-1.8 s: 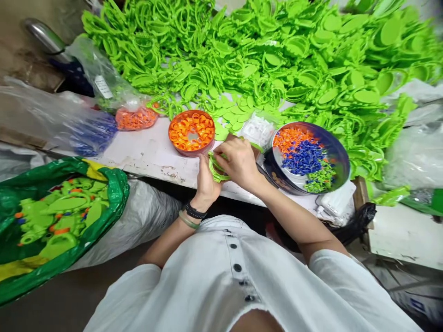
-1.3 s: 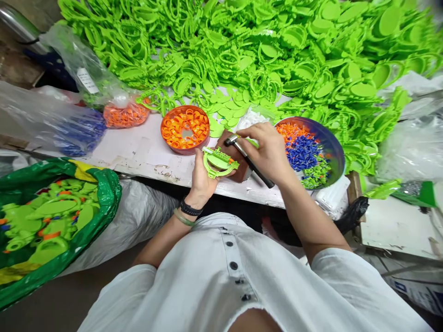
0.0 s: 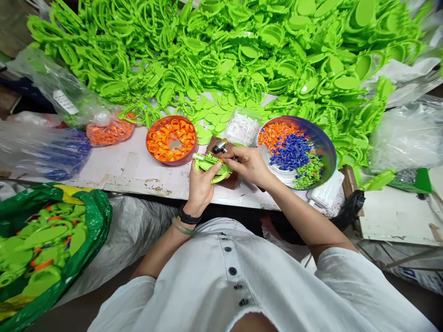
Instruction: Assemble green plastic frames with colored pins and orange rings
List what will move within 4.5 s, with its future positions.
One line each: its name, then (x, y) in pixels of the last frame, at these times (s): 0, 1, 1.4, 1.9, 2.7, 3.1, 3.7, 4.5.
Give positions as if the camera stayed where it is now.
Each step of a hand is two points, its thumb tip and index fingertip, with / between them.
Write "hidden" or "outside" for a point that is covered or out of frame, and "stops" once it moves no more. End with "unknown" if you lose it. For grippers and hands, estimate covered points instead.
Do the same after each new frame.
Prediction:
green plastic toothed frame: (212, 167) (210, 156) (211, 156) (211, 157) (230, 157) (238, 160) (230, 160) (227, 160)
left hand: (225, 163)/(209, 156) (223, 151)/(209, 150) (222, 150)/(209, 149) (221, 149)/(209, 147) (243, 152)/(229, 147) (238, 152)/(233, 150) (227, 153)/(224, 150) (236, 153)/(224, 147)
right hand: (225, 161)/(221, 162) (242, 132)/(236, 133) (252, 125)/(246, 126) (241, 129)/(240, 131) (278, 162)/(275, 164) (266, 143)/(266, 142) (235, 148)/(235, 151) (232, 153)/(229, 154)

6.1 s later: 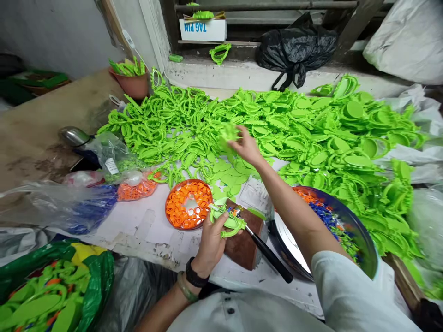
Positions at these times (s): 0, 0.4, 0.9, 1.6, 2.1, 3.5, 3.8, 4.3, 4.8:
small hammer with black handle: (263, 247) (263, 247) (263, 247) (263, 247) (263, 247) (254, 239) (255, 236) (272, 249) (270, 296)
green plastic toothed frame: (227, 220) (218, 224) (226, 225) (224, 225) (233, 232) (230, 245) (230, 245) (228, 249) (195, 267)
green plastic cover shell: hidden hidden (237, 169) (233, 213) (239, 222) (232, 241) (231, 240) (229, 245) (197, 264)
left hand: (230, 213)/(222, 207) (221, 215)/(214, 209) (221, 212)/(221, 209) (200, 205)/(219, 198) (214, 212)/(231, 207) (232, 241)/(220, 233) (231, 241)/(218, 235) (228, 246)/(217, 236) (196, 264)/(192, 249)

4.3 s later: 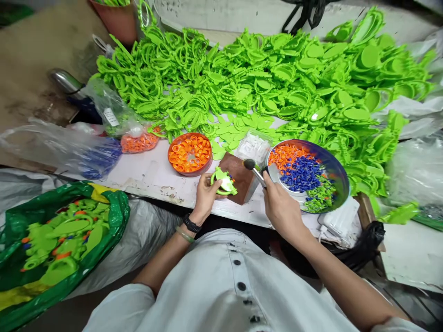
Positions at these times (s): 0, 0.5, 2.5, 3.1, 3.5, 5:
small hammer with black handle: (260, 179) (267, 188) stops
green plastic toothed frame: (223, 184) (195, 193) (159, 209) hidden hidden hidden
green plastic cover shell: (224, 181) (197, 191) (161, 208) hidden hidden hidden
left hand: (223, 179)/(214, 177) (196, 188)/(192, 183) (150, 202)/(145, 196) (189, 117)/(189, 116) unknown

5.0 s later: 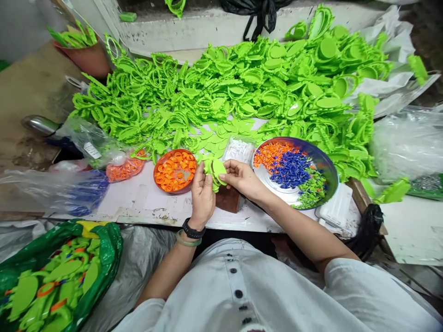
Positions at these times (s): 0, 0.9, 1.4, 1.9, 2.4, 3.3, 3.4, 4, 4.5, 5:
green plastic toothed frame: (213, 175) (211, 171) (213, 176) (216, 181) (212, 186) (225, 188) (227, 191) (235, 189) (245, 191) (255, 192)
flat green oval plate: (219, 170) (212, 170) (215, 173) (215, 179) hidden hidden hidden hidden hidden hidden
left hand: (210, 175)/(204, 160) (211, 175)/(203, 163) (211, 178)/(204, 168) (208, 178)/(207, 170) (209, 176)/(208, 172) (222, 180)/(218, 163) (225, 181)/(220, 164) (231, 184)/(232, 173) (241, 185)/(243, 176) (251, 187)/(251, 177)
right hand: (214, 181)/(221, 173) (213, 178)/(218, 181) (218, 179)/(223, 185) (215, 184)/(218, 171) unknown

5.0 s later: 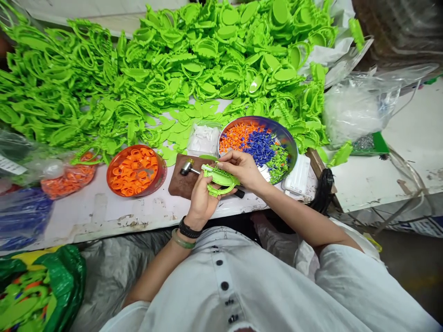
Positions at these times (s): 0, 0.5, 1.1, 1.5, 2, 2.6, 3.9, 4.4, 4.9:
green plastic toothed frame: (219, 180) (215, 181) (211, 183) (216, 182) (214, 182) (208, 181) (210, 181) (205, 183) (213, 183)
left hand: (215, 176)/(214, 166) (215, 171)/(212, 169) (210, 170)/(206, 172) (217, 171)/(212, 172) (217, 173)/(209, 172) (212, 173)/(204, 172) (219, 174)/(202, 170) (216, 175)/(202, 172) (219, 177)/(208, 175)
right hand: (215, 165)/(218, 164) (215, 169)/(214, 170) (254, 166)/(252, 169) (227, 167)/(226, 167) (223, 169)/(221, 169) (228, 149)/(229, 150) (228, 168)/(223, 164) (245, 164)/(244, 166) (235, 161)/(230, 162)

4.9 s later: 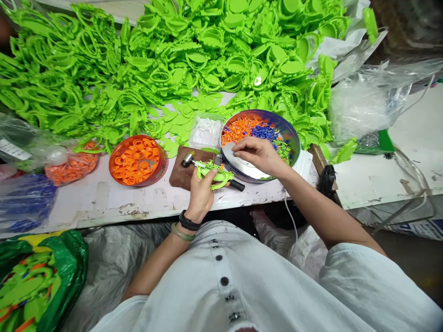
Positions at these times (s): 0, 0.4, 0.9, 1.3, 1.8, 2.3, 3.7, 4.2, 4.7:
small hammer with black handle: (230, 183) (230, 183) (230, 183) (230, 183) (230, 183) (230, 183) (197, 166) (218, 173) hidden
green plastic toothed frame: (214, 174) (212, 174) (208, 173) (195, 167) (174, 155) (174, 165) (175, 184) (175, 183) (152, 208)
green plastic cover shell: hidden hidden hidden hidden (206, 84) (176, 154) (177, 181) (176, 180) (154, 205)
left hand: (219, 169)/(209, 167) (214, 170)/(207, 165) (210, 166)/(204, 162) (199, 156)/(192, 156) (158, 144)/(166, 144) (150, 153)/(169, 142) (175, 177)/(170, 175) (174, 178)/(170, 177) (147, 206)/(147, 194)
right hand: (236, 153)/(231, 154) (218, 163)/(216, 164) (217, 162)/(214, 163) (215, 127)/(211, 116) (208, 87)/(212, 83) (179, 162)/(172, 151) (187, 171)/(178, 160) (208, 186)/(197, 170) (140, 167)/(142, 168)

